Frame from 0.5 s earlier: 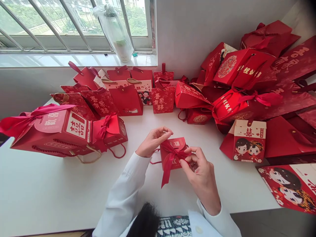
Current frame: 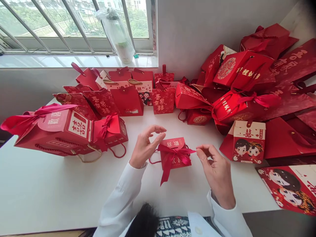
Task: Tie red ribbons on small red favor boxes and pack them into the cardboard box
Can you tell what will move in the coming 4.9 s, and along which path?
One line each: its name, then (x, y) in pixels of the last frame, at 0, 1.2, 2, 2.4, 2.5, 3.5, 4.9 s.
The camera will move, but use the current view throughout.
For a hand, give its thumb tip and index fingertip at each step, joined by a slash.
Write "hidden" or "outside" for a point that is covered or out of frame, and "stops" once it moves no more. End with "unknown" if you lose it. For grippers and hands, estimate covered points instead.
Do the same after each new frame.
small red favor box with gold characters and ribbon: (174, 154) (181, 155) (181, 155) (176, 155) (176, 155) (173, 154) (172, 155)
left hand: (165, 133)/(166, 134) (180, 156)/(187, 157) (178, 144)/(179, 147) (174, 150)/(170, 149) (174, 157)/(169, 153) (176, 139)/(169, 145) (177, 134)/(173, 134)
right hand: (199, 150)/(197, 151) (189, 144)/(188, 150) (189, 167)/(192, 177) (185, 163)/(189, 157) (184, 160)/(185, 157) (183, 160)/(177, 160) (177, 166)/(171, 167)

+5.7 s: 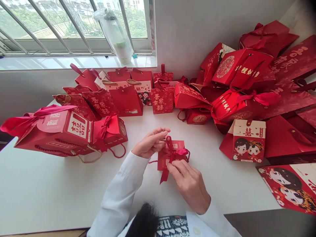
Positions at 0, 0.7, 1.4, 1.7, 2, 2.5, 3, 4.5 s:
left hand: (170, 133)/(169, 132) (171, 134)/(167, 137) (177, 144)/(172, 146) (175, 145)/(172, 148) (176, 153)/(175, 155) (170, 155)/(173, 154) (171, 143)/(171, 143) (169, 147)/(171, 147)
right hand: (177, 166)/(169, 167) (191, 151)/(187, 147) (183, 150)/(187, 155) (182, 155)/(185, 156) (181, 153)/(186, 159) (180, 153)/(189, 155) (179, 154)/(185, 156) (179, 154)/(186, 153)

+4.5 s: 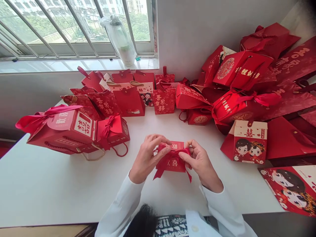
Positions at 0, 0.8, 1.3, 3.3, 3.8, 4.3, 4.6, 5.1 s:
small red favor box with gold characters and ribbon: (172, 157) (171, 158) (171, 160) outside outside outside hidden hidden
small plain red favor box with ribbon and cord handle: (114, 132) (114, 132) (114, 132) (114, 132) (114, 132) (114, 132) (114, 132) (129, 135)
left hand: (170, 145)/(171, 146) (163, 152)/(162, 143) (159, 175)/(157, 138) outside outside outside (113, 159)/(120, 120) (130, 145)/(129, 113)
right hand: (179, 152)/(187, 152) (179, 184)/(178, 177) (193, 157)/(190, 146) unknown

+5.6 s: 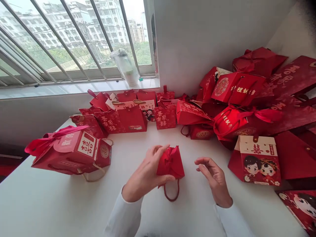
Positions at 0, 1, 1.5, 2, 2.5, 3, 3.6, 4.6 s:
small plain red favor box with ribbon and cord handle: (171, 165) (170, 164) (170, 171) (173, 171) (172, 172) (178, 171) (177, 172) (176, 174)
left hand: (177, 176)/(173, 146) (161, 164)/(160, 174) (158, 164)/(156, 173) (174, 164)/(172, 165) (166, 159)/(168, 165) (171, 157)/(173, 164) (179, 173)/(178, 169) (166, 166)/(169, 171)
right hand: (200, 164)/(197, 162) (182, 158)/(180, 159) (190, 173)/(183, 173) (177, 157)/(171, 159) (180, 160)/(178, 163) (186, 175)/(178, 179) (187, 166)/(182, 169) (184, 171)/(188, 178)

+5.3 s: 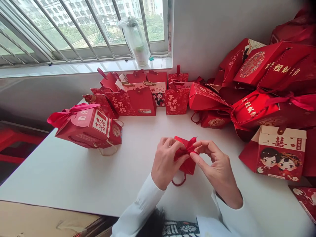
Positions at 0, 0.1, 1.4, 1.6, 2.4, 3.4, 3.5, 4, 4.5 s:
left hand: (186, 154)/(186, 151) (185, 151)/(187, 152) (183, 144)/(180, 157) (183, 145)/(180, 158) (183, 160)/(180, 164) (180, 143)/(182, 147) (177, 145)/(180, 147) (174, 165)/(172, 171) (180, 142)/(178, 141)
right hand: (193, 153)/(195, 148) (194, 152)/(195, 146) (194, 154)/(192, 157) (193, 160)/(191, 164) (182, 137)/(175, 125) (195, 155)/(191, 157) (195, 154)/(191, 155) (194, 154)/(189, 155) (196, 161)/(188, 163)

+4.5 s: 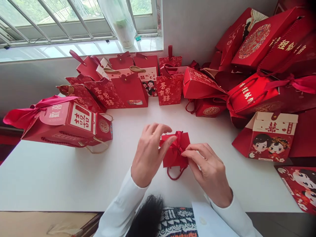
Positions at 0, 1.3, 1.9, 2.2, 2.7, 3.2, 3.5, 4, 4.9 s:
left hand: (174, 136)/(172, 135) (170, 142)/(172, 146) (170, 141)/(172, 144) (170, 139)/(172, 142) (169, 129)/(173, 128) (167, 158)/(164, 154) (163, 157)/(163, 160) (161, 144)/(159, 147) (156, 129)/(155, 129)
right hand: (191, 154)/(183, 157) (182, 149)/(176, 146) (185, 147)/(184, 142) (186, 148)/(186, 151) (177, 159)/(177, 150) (181, 139)/(172, 133) (184, 144)/(180, 147) (175, 155)/(170, 155) (179, 165)/(171, 159)

